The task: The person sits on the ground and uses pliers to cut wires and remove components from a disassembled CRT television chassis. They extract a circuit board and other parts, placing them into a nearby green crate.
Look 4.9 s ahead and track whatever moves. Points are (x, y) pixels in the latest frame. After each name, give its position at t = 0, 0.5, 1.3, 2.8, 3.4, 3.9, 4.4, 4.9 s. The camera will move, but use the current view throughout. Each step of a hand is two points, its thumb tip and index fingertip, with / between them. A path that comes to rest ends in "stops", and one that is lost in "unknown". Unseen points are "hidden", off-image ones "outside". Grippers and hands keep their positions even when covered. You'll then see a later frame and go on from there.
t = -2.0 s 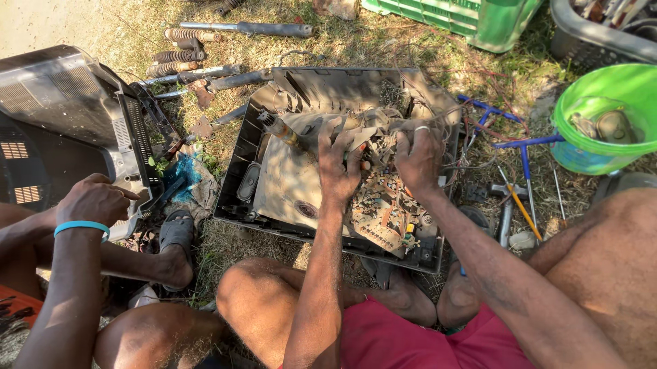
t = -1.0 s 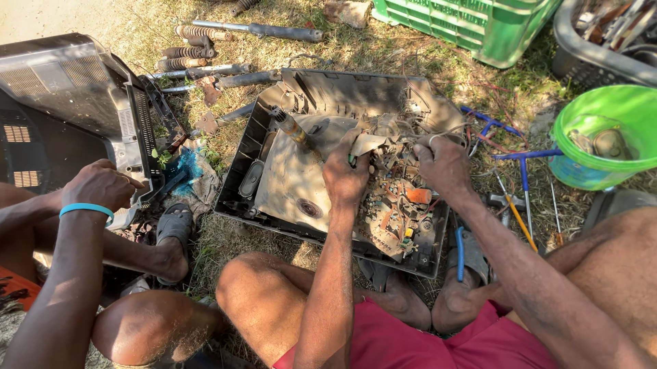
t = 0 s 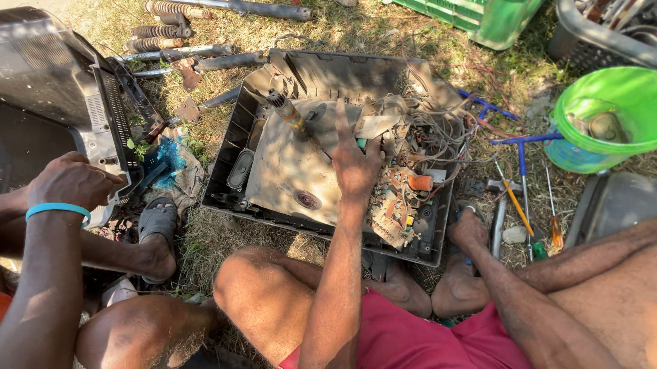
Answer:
blue-handled cutting pliers: (467, 238) (522, 222) (438, 208) (497, 196) (529, 177) (526, 183) (521, 205) (450, 215)
dusty circuit board with wires: (402, 180) (398, 180) (389, 191) (399, 187) (411, 183) (411, 190) (408, 190) (387, 189)
left hand: (374, 135)/(342, 103) (368, 133)/(346, 108) (370, 185)/(350, 157) (388, 206)/(372, 176) (402, 220)/(391, 185) (404, 220)/(393, 187) (400, 222)/(389, 186) (376, 196)/(357, 166)
right hand: (451, 222)/(466, 213) (503, 232)/(512, 218) (431, 225)/(437, 226) (484, 216)/(492, 233) (536, 209)/(555, 221) (532, 208)/(566, 231) (507, 227)/(544, 249) (441, 239)/(452, 232)

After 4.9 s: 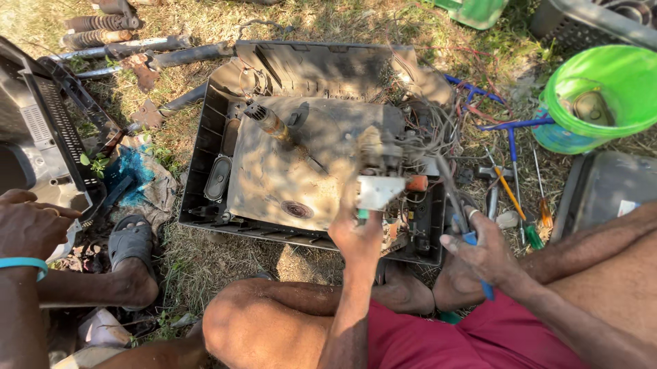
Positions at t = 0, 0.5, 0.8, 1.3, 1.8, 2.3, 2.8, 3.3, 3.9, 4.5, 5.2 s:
blue-handled cutting pliers: (462, 223) (444, 227) (440, 220) (453, 210) (435, 208) (423, 217) (402, 214) (411, 218) (426, 199) (430, 169) (416, 163)
left hand: (375, 201)/(353, 172) (363, 192)/(339, 168) (364, 192)/(340, 169) (366, 197)/(345, 170) (363, 194)/(341, 168) (348, 181)/(328, 159) (390, 141)/(393, 99) (373, 125)/(383, 117) (379, 139)/(384, 119) (364, 137)/(359, 117) (393, 137)/(379, 129)
right hand: (444, 239)/(454, 230) (432, 246)/(423, 228) (426, 233)/(420, 228) (436, 220)/(431, 228) (412, 212)/(417, 221) (414, 233)/(413, 228) (394, 223)/(390, 225) (400, 223)/(389, 220) (418, 212)/(432, 194) (424, 190)/(432, 148) (410, 185)/(416, 159)

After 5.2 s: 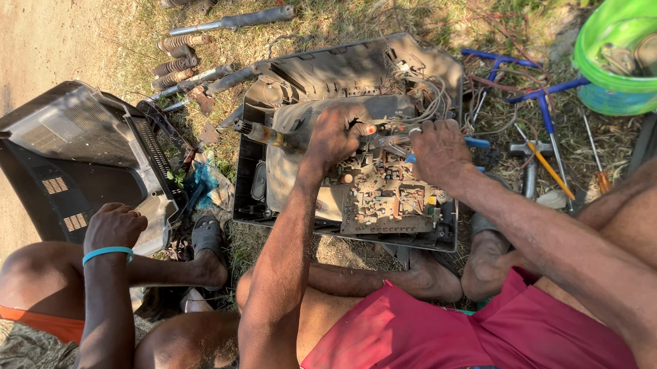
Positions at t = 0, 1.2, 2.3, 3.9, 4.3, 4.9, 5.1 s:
blue-handled cutting pliers: (423, 146) (446, 141) (435, 128) (477, 134) (478, 158) (447, 112) (443, 114)
dusty circuit board with wires: (390, 179) (389, 177) (393, 175) (409, 120) (426, 141) (456, 132) (450, 131)
left hand: (377, 126)/(367, 120) (365, 105)/(361, 100) (379, 90)/(371, 83) (135, 223)/(137, 223) (334, 170)/(299, 158) (411, 196)/(406, 183) (409, 203)/(404, 186)
right hand: (420, 169)/(424, 142) (420, 165)/(444, 141) (425, 158)/(432, 131) (450, 159)/(467, 116) (467, 187)/(484, 148) (477, 140)/(435, 108) (467, 129)/(418, 105)

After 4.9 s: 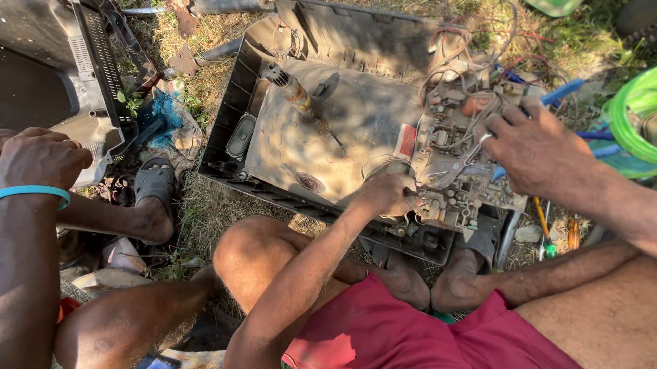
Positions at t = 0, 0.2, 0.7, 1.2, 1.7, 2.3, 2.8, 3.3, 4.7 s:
blue-handled cutting pliers: (498, 138) (489, 139) (478, 149) (476, 145) (477, 143) (475, 152) (472, 150) (477, 153) (535, 135)
left hand: (415, 205)/(410, 190) (412, 212)/(409, 193) (401, 183)/(404, 175) (403, 185)/(403, 174) (400, 188)/(401, 176) (401, 184)/(403, 171) (396, 182)/(396, 170) (387, 181)/(389, 172) (420, 170)/(422, 173)
right hand: (516, 176)/(488, 131) (508, 162)/(467, 120) (504, 175)/(477, 140) (496, 158)/(467, 134) (496, 165)/(462, 127) (490, 166)/(469, 141) (489, 171)/(476, 147) (492, 171)/(474, 139) (550, 166)/(555, 140)

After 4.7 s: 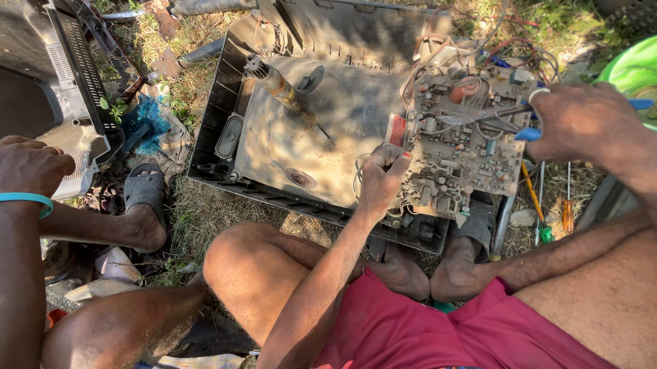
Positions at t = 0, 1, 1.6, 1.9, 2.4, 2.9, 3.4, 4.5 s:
blue-handled cutting pliers: (524, 115) (526, 143) (532, 138) (538, 137) (571, 140) (565, 137) (574, 127) (477, 180)
left hand: (411, 157)/(413, 160) (422, 107)/(416, 94) (419, 117)/(418, 104) (417, 79)/(421, 73) outside/(389, 3) (397, 71)/(386, 37) (436, 136)/(440, 133) (422, 131)/(410, 119)
right hand: (540, 145)/(543, 119) (537, 169)/(539, 148) (539, 169)/(541, 140) (548, 169)/(553, 142) (591, 172)/(589, 147) (584, 166)/(586, 145) (595, 160)/(598, 135) (464, 186)/(463, 202)

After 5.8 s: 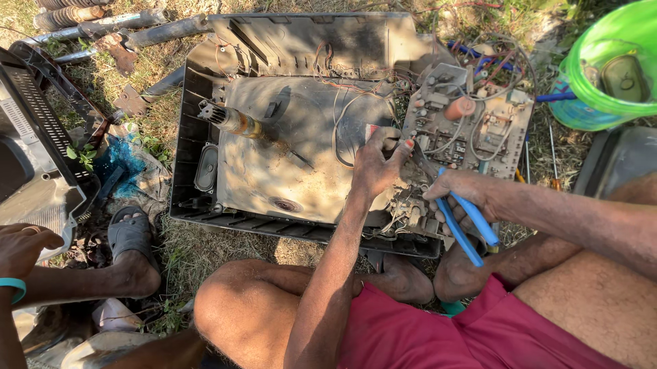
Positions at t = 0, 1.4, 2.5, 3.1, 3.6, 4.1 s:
blue-handled cutting pliers: (443, 190) (517, 118) (614, 55) (545, 69) (482, 159) (467, 148)
dusty circuit board with wires: (462, 152) (451, 154) (453, 150) (436, 163) (429, 171) (430, 168)
left hand: (410, 144)/(398, 139) (414, 123)/(408, 112) (401, 120)/(402, 114) (381, 128)/(386, 121) (373, 169)/(383, 170) (374, 169)/(382, 163)
right hand: (426, 194)/(435, 207) (493, 120)/(483, 129) (586, 59)/(565, 61) (515, 92)/(505, 95) (487, 188)/(488, 152) (467, 177)/(461, 134)

